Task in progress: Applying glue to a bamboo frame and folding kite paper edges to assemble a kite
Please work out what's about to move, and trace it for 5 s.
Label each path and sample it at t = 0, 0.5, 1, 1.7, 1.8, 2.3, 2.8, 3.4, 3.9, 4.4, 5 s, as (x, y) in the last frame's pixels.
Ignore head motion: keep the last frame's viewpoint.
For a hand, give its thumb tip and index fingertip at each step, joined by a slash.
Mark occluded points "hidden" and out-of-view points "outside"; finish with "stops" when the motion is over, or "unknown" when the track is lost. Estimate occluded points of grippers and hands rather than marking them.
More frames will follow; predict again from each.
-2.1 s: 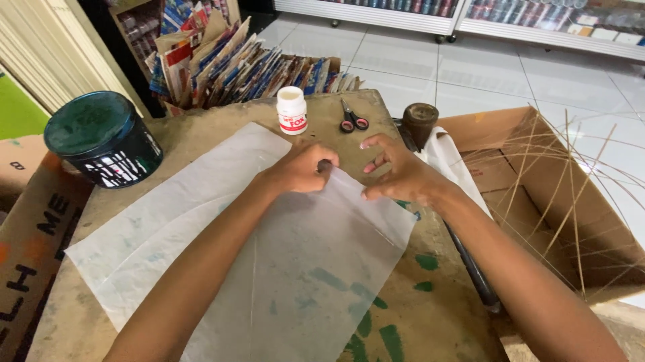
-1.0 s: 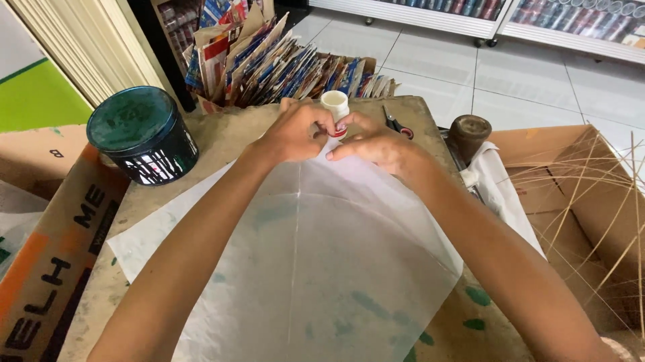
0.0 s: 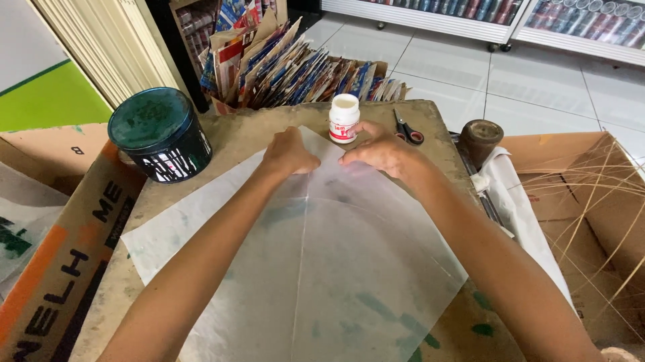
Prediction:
white translucent kite paper: (301, 256) (299, 258) (300, 261) (310, 267) (314, 267) (334, 273) (371, 287) outside hidden hidden outside
bamboo kite frame: (302, 246) (300, 248) (300, 247) (304, 250) (307, 250) (321, 251) (342, 240) (358, 253) (337, 348) (353, 359) (310, 248)
left hand: (316, 167)/(295, 144) (312, 164)/(299, 141) (315, 162)/(300, 140) (333, 156)/(312, 128) (335, 156)/(317, 128) (361, 149)/(338, 132) (401, 96)/(384, 112) outside unknown
right hand: (342, 165)/(347, 137) (349, 162)/(354, 134) (350, 165)/(356, 131) (354, 161)/(361, 127) (361, 156)/(365, 124) (383, 124)/(384, 99) (480, 49)/(446, 33) unknown

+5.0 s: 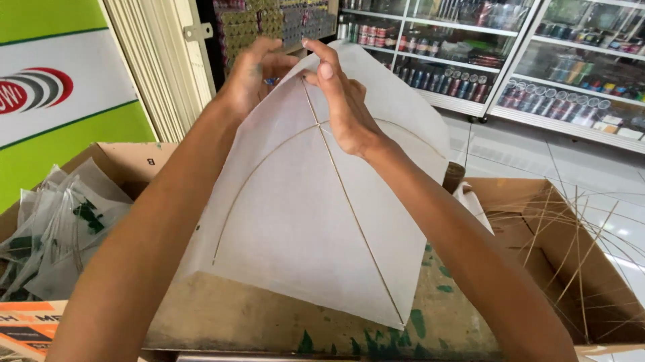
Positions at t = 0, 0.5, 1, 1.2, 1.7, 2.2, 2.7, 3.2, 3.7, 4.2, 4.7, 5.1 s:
white translucent kite paper: (317, 191) (319, 191) (326, 203) (322, 211) (315, 249) (303, 272) (294, 273) (295, 263) (291, 257) stops
bamboo kite frame: (345, 184) (341, 187) (335, 198) (332, 208) (323, 241) (300, 265) (294, 263) (295, 254) stops
left hand: (277, 42)/(298, 63) (299, 85)/(302, 82) (303, 113)/(294, 106) (302, 130)/(288, 128) (295, 176)/(283, 159) (286, 189)/(284, 178) (275, 190)/(274, 176) (295, 172)/(298, 169) (261, 195)/(280, 186) (256, 196)/(273, 180) (255, 194)/(271, 180) (258, 200)/(270, 181)
right hand: (329, 67)/(301, 44) (353, 84)/(335, 53) (411, 173)/(442, 150) (420, 202)/(445, 184) (402, 233)/(431, 207) (382, 272)/(417, 231) (374, 220)/(377, 197) (361, 218)/(354, 207) (312, 210)/(299, 199) (283, 203)/(273, 188) (285, 195)/(275, 176) (288, 186)/(280, 163)

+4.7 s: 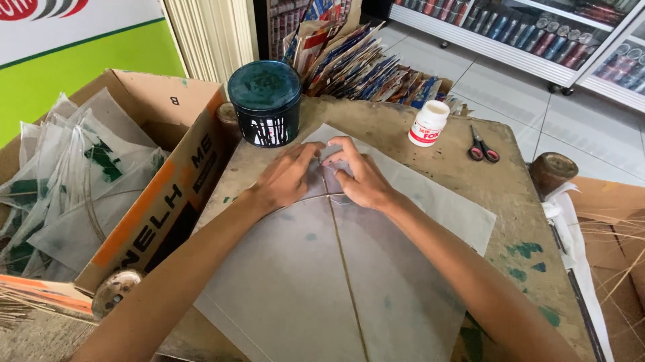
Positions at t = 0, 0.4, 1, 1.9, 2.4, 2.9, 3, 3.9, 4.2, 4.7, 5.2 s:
bamboo kite frame: (340, 248) (339, 245) (340, 247) (337, 245) (337, 247) (340, 252) (339, 252) (339, 257) (338, 259) (340, 260) (340, 264)
left hand: (300, 167)/(323, 152) (301, 173)/(319, 150) (307, 173)/(318, 171) (328, 171)/(325, 149) (327, 163)/(323, 159) (332, 198)/(337, 196) (322, 203)/(327, 197) (306, 203)/(310, 204) (305, 204)/(308, 204) (267, 197)/(259, 189) (246, 227)/(230, 208)
right hand: (338, 173)/(328, 145) (343, 162)/(337, 128) (349, 163)/(341, 128) (347, 147)/(334, 111) (368, 143)/(371, 106) (388, 204)/(383, 157) (396, 209)/(390, 160) (400, 210)/(390, 166) (400, 213)/(390, 169) (399, 216)/(389, 172) (323, 206)/(311, 167)

